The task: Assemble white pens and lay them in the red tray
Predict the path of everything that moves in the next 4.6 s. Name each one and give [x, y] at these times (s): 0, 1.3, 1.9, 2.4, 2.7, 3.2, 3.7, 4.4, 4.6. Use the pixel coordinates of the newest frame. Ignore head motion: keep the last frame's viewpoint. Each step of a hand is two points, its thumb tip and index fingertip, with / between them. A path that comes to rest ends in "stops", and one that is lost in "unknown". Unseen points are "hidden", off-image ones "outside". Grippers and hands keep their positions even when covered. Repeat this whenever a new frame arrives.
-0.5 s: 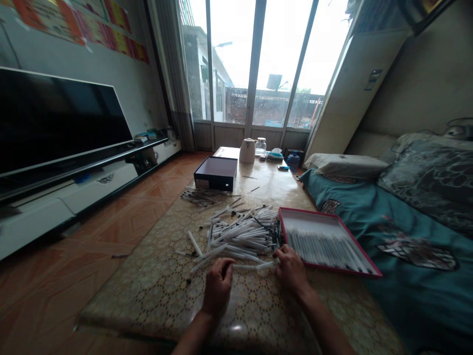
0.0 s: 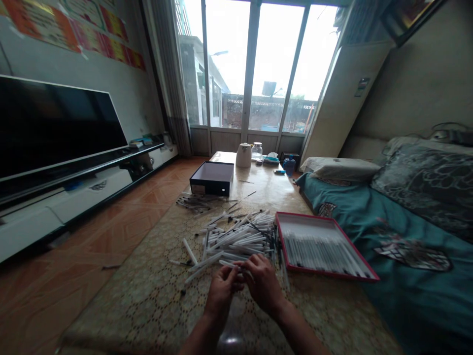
white pen: [234, 266] [220, 266] [218, 263] [217, 263] [218, 262] [225, 263] stops
left hand: [241, 267]/[242, 264] [220, 268]/[220, 265] [216, 269]/[216, 264] [216, 268]/[217, 263] [220, 266]/[220, 264] [226, 266]/[226, 265] stops
right hand: [245, 272]/[241, 270] [253, 260]/[254, 260] [259, 260]/[255, 258] [269, 246]/[261, 242] [267, 242]/[262, 243] [250, 266]/[249, 262] [248, 269]/[249, 266] [249, 269]/[249, 278] [250, 267]/[246, 274]

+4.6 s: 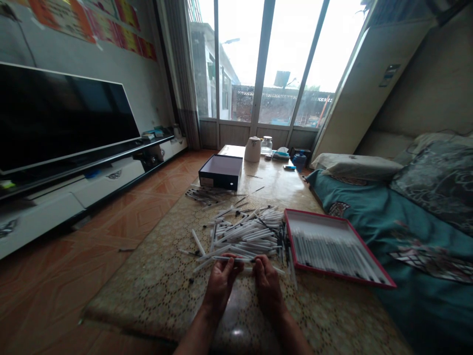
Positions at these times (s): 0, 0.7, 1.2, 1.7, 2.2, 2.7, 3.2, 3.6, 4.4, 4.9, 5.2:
white pen: [233, 259] [233, 260] [233, 259] [234, 260] [233, 259] [233, 260] [234, 261] [237, 262] [246, 254] [242, 256] [241, 258]
left hand: [234, 260]/[234, 258] [234, 259]/[233, 258] [235, 260]/[234, 258] [235, 260]/[235, 259] [235, 260]/[234, 259] [235, 260]/[235, 258] [236, 260]/[236, 260] [243, 265]/[243, 262] [216, 232]/[215, 229] [220, 241]/[219, 238] [222, 249]/[221, 246]
right hand: [257, 262]/[253, 268] [258, 263]/[253, 271] [256, 263]/[253, 269] [257, 263]/[254, 274] [257, 263]/[253, 271] [256, 263]/[253, 272] [257, 261]/[254, 274] [251, 269]/[244, 255] [256, 264]/[249, 257] [253, 267]/[247, 259] [253, 268]/[246, 261]

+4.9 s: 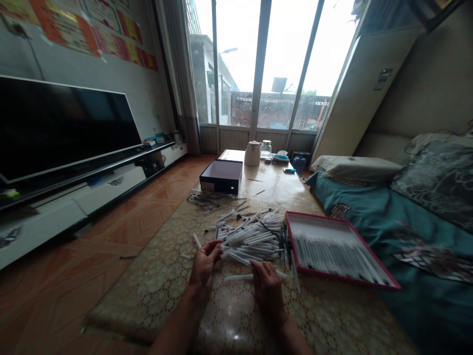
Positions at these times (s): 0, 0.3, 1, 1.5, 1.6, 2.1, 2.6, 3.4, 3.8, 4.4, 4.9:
white pen: [244, 259] [243, 261] [238, 267] [241, 270] [242, 271] [250, 272] [314, 242] hidden hidden hidden hidden
white pen: [239, 277] [239, 277] [239, 277] [239, 277] [239, 277] [239, 277] [239, 277] [239, 277] [239, 277] [246, 278] [231, 270]
left hand: [222, 245]/[221, 242] [224, 253]/[223, 250] [228, 263]/[229, 267] [231, 270]/[233, 275] [233, 270]/[235, 275] [240, 270]/[244, 268] [238, 269]/[240, 264] [236, 270]/[240, 269] [233, 271]/[239, 268] [238, 282]/[245, 281] [237, 276]/[240, 274]
right hand: [256, 271]/[249, 263] [256, 272]/[249, 264] [252, 272]/[246, 271] [254, 273]/[255, 277] [256, 275]/[257, 280] [258, 274]/[259, 289] [319, 245]/[318, 247] [294, 233]/[296, 229] [289, 233]/[289, 231] [284, 249]/[279, 247] [281, 233]/[278, 233]

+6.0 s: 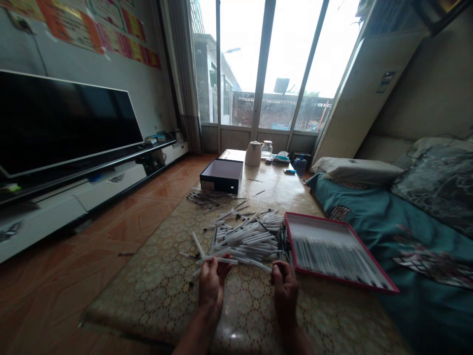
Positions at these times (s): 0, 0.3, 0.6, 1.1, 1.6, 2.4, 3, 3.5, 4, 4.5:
white pen: [220, 259] [221, 259] [224, 260] [232, 259] [245, 260] [230, 258] [230, 259] [236, 261] stops
left hand: [218, 257]/[218, 258] [217, 257]/[217, 258] [221, 258]/[221, 259] [234, 260]/[230, 260] [236, 263]/[235, 262] [231, 261]/[230, 260] [231, 261]/[231, 260] [233, 261]/[232, 260] stops
right hand: [275, 268]/[273, 267] [275, 270]/[272, 272] [273, 271]/[270, 271] [272, 269]/[268, 271] [271, 269]/[266, 266] [278, 230]/[274, 233] [274, 227]/[274, 229] [261, 267]/[259, 264] [255, 270]/[254, 266] [255, 270]/[254, 267]

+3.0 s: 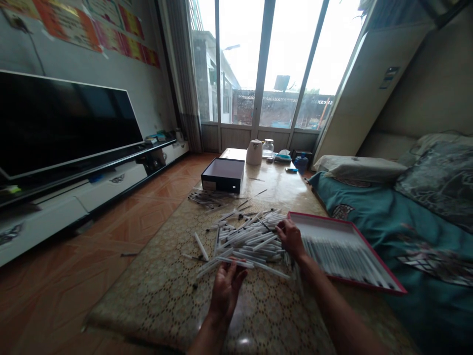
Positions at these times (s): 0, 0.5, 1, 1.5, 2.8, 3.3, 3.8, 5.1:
left hand: [235, 263]/[234, 262] [237, 263]/[236, 262] [238, 264]/[237, 263] [240, 265]/[238, 263] [239, 265]/[237, 262] [240, 266]/[237, 263] [240, 266]/[238, 264] [246, 269]/[245, 265]
right hand: [277, 227]/[277, 229] [265, 269]/[264, 265] [260, 272]/[259, 268] [259, 272]/[258, 269] [262, 269]/[258, 278] [261, 269]/[257, 276] [261, 269]/[258, 281] [257, 272]/[253, 261]

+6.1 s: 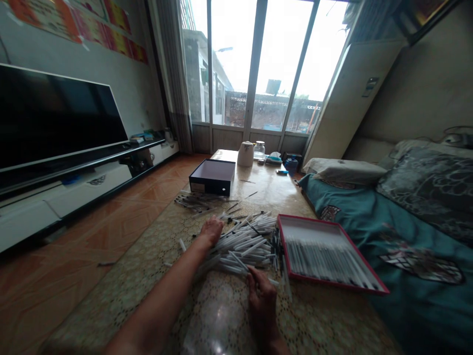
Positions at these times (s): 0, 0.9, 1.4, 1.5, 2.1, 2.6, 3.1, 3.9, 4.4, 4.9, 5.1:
white pen: [242, 264] [236, 282] [231, 284] [234, 287] [243, 289] [311, 245] [308, 256] hidden hidden hidden hidden
white pen barrel: [261, 281] [261, 281] [261, 281] [261, 281] [261, 281] [261, 281] [261, 281] [255, 275] [238, 279] [217, 283] [216, 280]
right hand: [251, 275]/[247, 268] [250, 293]/[244, 288] [246, 292]/[243, 296] [247, 293]/[245, 298] [249, 297]/[250, 312] [313, 253]/[313, 255] [308, 256]/[308, 257] [269, 277]/[266, 278] [246, 285]/[244, 285] [274, 249]/[273, 247] [268, 241]/[268, 240]

